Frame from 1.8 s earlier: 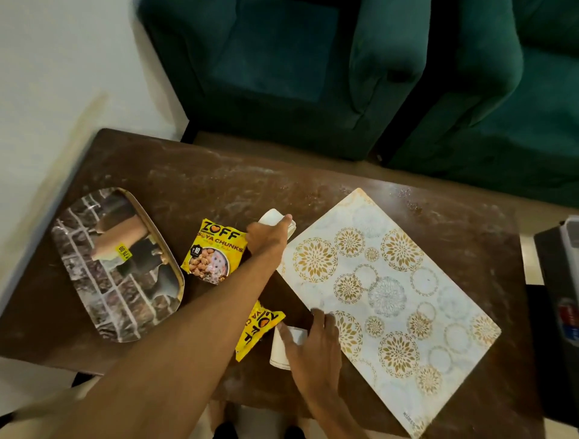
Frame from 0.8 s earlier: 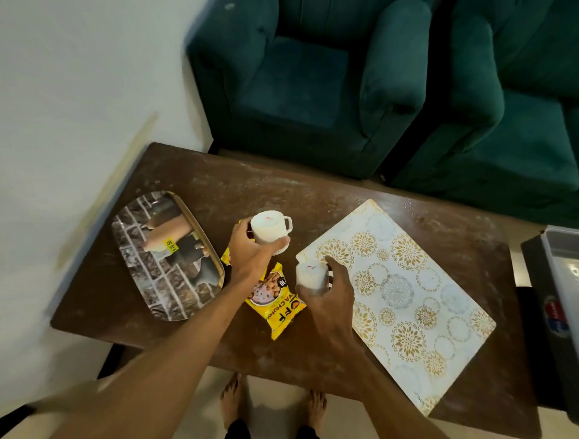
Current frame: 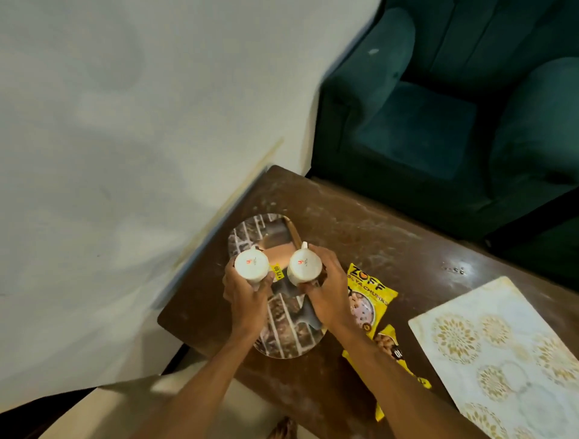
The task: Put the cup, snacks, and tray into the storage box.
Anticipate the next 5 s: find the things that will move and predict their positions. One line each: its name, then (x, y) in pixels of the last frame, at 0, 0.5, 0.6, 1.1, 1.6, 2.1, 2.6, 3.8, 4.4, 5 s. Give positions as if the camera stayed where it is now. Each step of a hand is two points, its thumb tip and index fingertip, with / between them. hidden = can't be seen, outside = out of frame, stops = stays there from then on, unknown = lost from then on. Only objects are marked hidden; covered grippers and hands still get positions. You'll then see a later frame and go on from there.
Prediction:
white ceramic cup: (252, 267) (248, 244) stops
white ceramic cup: (304, 267) (280, 239) stops
yellow Zoff snack packet: (367, 300) (367, 300) (367, 300) (367, 300) (367, 300) (367, 300) (369, 301) (248, 278) (259, 276) (270, 275)
yellow Zoff snack packet: (391, 358) (391, 358) (391, 358) (391, 358) (391, 358) (391, 358) (373, 362) (272, 316) (279, 311) (282, 316)
left hand: (273, 275)/(240, 257) (268, 249)/(238, 237) (267, 250)/(237, 237) (271, 252)/(238, 235) (310, 279)/(286, 246) (387, 332)/(370, 299) (365, 297)/(345, 271) (253, 290)/(244, 279) (258, 292)/(253, 278) (264, 288)/(263, 273)
right hand: (296, 282)/(306, 248) (274, 254)/(279, 224) (272, 251)/(279, 223) (267, 247)/(287, 216) (329, 288)/(346, 251) (405, 390)/(422, 353) (383, 368)/(400, 365) (268, 312)/(252, 298) (284, 320)/(292, 299) (292, 321)/(296, 295)

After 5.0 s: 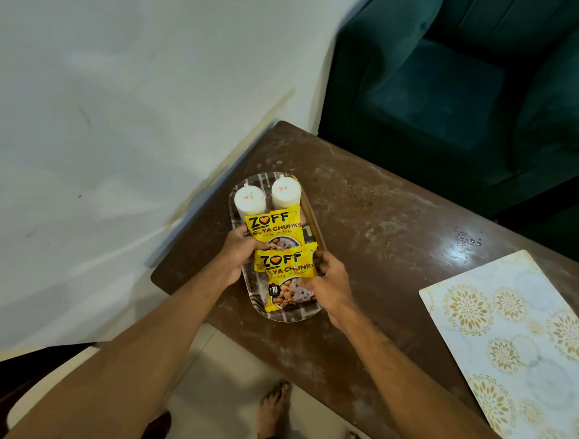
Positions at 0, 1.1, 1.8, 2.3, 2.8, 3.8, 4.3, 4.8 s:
white ceramic cup: (251, 201) (251, 201) (251, 203) (356, 202) outside outside outside outside
white ceramic cup: (286, 193) (286, 193) (286, 195) (404, 204) outside outside outside outside
yellow Zoff snack packet: (276, 233) (279, 232) (277, 233) (380, 250) outside outside outside outside
yellow Zoff snack packet: (288, 277) (296, 278) (288, 279) (384, 310) outside outside outside outside
oval patterned tray: (279, 247) (279, 247) (281, 250) (378, 270) outside outside outside outside
left hand: (269, 247)/(268, 231) (246, 255)/(241, 248) (245, 264)/(240, 252) (332, 274)/(331, 257) outside outside outside outside
right hand: (298, 282)/(303, 256) (334, 276)/(339, 258) (323, 254)/(324, 249) (428, 291)/(432, 285) outside outside outside outside

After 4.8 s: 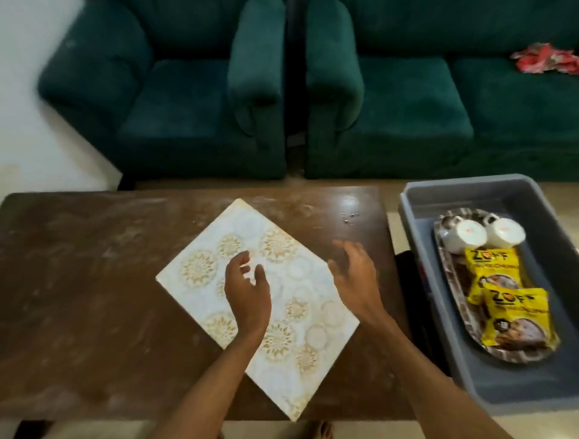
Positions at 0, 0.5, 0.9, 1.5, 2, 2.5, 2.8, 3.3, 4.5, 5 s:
white placemat with gold floral pattern: (267, 299) (258, 300) (254, 303) (334, 281) (541, 287) (537, 298) (540, 300) (569, 303) hidden hidden
left hand: (259, 264)/(248, 252) (216, 316)/(190, 321) (208, 315)/(202, 309) (261, 254)/(256, 246) (445, 247)/(439, 215) (470, 276)/(428, 241) (453, 268)/(421, 242) (306, 242)/(296, 214) unknown
right hand: (330, 260)/(333, 244) (285, 258)/(306, 249) (289, 256)/(304, 253) (400, 240)/(396, 232) outside outside (543, 292)/(552, 267) (377, 245)/(389, 213) unknown

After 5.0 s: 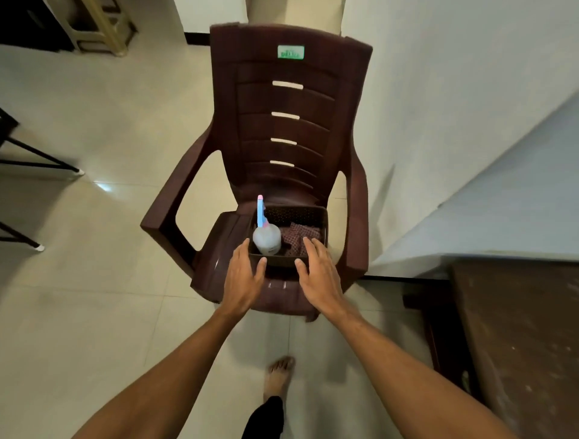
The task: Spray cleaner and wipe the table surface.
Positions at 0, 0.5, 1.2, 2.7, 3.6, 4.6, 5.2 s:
white spray bottle with blue head: (265, 233) (267, 231) (286, 226) outside outside (527, 346) outside
maroon checkered cloth: (299, 238) (298, 233) (312, 217) outside outside outside outside
left hand: (263, 259)/(246, 240) (275, 220)/(261, 207) (297, 199)/(297, 200) outside outside (572, 330)/(562, 324) outside
right hand: (298, 259)/(307, 236) (290, 251)/(292, 227) (316, 225)/(317, 205) outside outside outside outside

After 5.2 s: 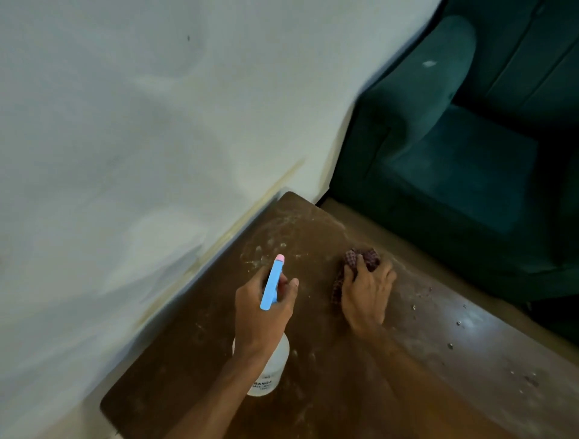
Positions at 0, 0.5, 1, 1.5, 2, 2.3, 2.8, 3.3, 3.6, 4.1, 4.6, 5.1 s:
white spray bottle with blue head: (264, 339) (224, 329) (214, 377) outside outside outside outside outside outside (262, 362) (219, 306) (172, 385)
maroon checkered cloth: (356, 267) (279, 208) (291, 234) (214, 282) (113, 433) (197, 344) outside (346, 314) (293, 362) (344, 250) (290, 199) (215, 284)
left hand: (296, 281)/(287, 278) (250, 265)/(240, 269) (241, 307)/(230, 304) (182, 356)/(170, 351) outside outside outside (213, 428)/(205, 433) (252, 382)/(243, 389) (282, 297)/(273, 296) (240, 248)/(233, 250) (190, 309)/(177, 313)
right hand: (351, 265)/(362, 255) (271, 222)/(275, 203) (293, 254)/(290, 228) (206, 306)/(213, 274) outside (203, 367)/(191, 336) outside (345, 335)/(342, 304) (294, 393)/(282, 356) (337, 265)/(343, 242) (281, 209)/(287, 191) (196, 330)/(190, 290)

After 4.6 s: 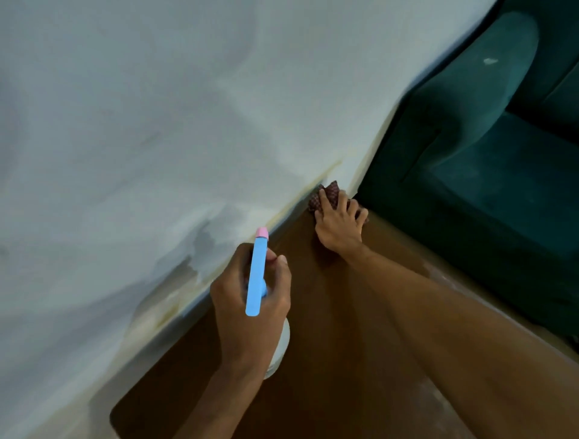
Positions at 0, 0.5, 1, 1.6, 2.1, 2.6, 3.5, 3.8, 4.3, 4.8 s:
white spray bottle with blue head: (258, 321) (201, 418) outside outside (269, 418) (284, 408) outside outside outside outside
maroon checkered cloth: (328, 200) (243, 289) outside (188, 373) (398, 259) (319, 267) (342, 339) outside (369, 368) outside
left hand: (285, 254)/(277, 255) (226, 324)/(210, 327) outside outside (297, 335)/(283, 329) (313, 333)/(299, 328) outside outside outside outside
right hand: (317, 210)/(325, 190) (219, 339)/(216, 293) outside (204, 395)/(178, 371) (391, 275)/(397, 250) (318, 289)/(313, 259) (331, 368)/(327, 326) outside (366, 397)/(360, 353) outside

